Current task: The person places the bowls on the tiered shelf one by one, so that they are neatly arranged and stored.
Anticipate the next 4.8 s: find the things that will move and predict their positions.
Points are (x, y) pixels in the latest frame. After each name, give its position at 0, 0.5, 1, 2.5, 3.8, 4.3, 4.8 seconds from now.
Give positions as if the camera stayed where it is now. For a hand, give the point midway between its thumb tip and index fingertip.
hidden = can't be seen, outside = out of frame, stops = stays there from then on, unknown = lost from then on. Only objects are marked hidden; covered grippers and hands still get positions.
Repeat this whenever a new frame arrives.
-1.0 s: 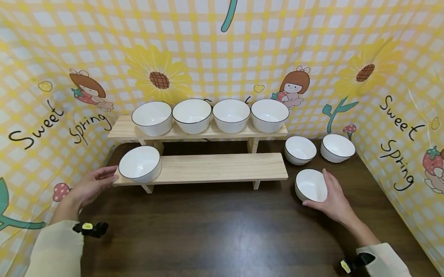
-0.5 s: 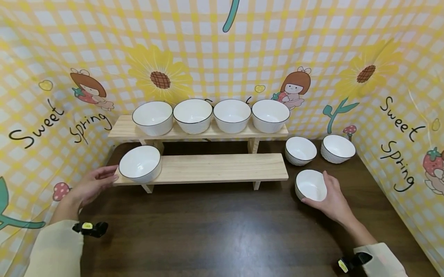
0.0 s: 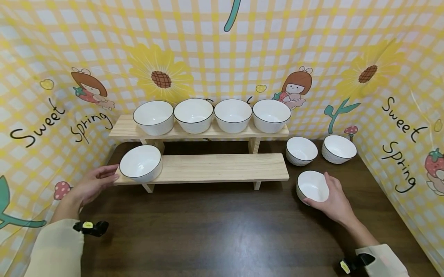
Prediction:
white bowl with dark rim: (313, 188) (316, 188) (311, 185) (261, 178) (208, 170) (195, 168) (187, 165)
right hand: (307, 184) (309, 185) (304, 182) (253, 176) (203, 167) (191, 164) (183, 162)

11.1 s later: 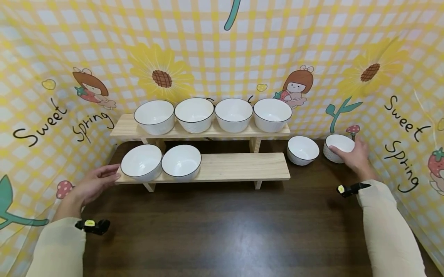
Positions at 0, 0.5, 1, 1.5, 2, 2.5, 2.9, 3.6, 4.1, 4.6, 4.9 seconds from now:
white bowl with dark rim: (339, 148) (339, 149) (339, 148) (339, 150) (340, 153) (343, 152) (344, 151) (336, 153) (324, 159) (308, 163) (299, 165)
right hand: (334, 141) (329, 142) (330, 144) (330, 147) (332, 149) (334, 149) (335, 147) (328, 150) (315, 157) (300, 161) (290, 162)

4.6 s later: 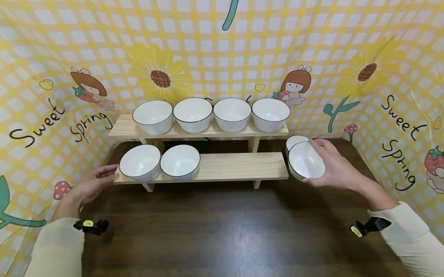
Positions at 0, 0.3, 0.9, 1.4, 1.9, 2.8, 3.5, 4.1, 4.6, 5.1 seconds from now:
white bowl with dark rim: (307, 162) (297, 163) (277, 165) (262, 164) (249, 162) (225, 162) (220, 161) stops
right hand: (298, 160) (288, 162) (269, 163) (254, 161) (241, 160) (218, 159) (212, 157) stops

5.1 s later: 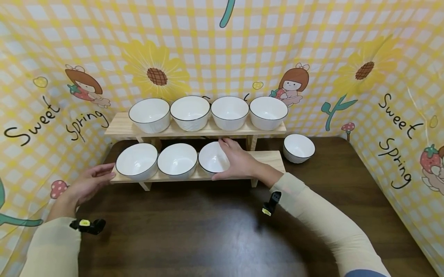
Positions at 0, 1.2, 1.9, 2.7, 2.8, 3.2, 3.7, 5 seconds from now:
right hand: (209, 157) (259, 163) (289, 152) (290, 142) (289, 142) (286, 141) (285, 144) (291, 146)

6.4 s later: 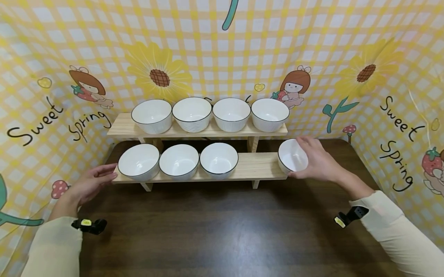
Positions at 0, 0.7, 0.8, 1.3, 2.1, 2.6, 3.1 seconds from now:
white bowl with dark rim: (295, 157) (275, 161) (272, 161) (261, 161) (256, 160) stops
right hand: (284, 155) (265, 160) (262, 160) (251, 159) (246, 158) stops

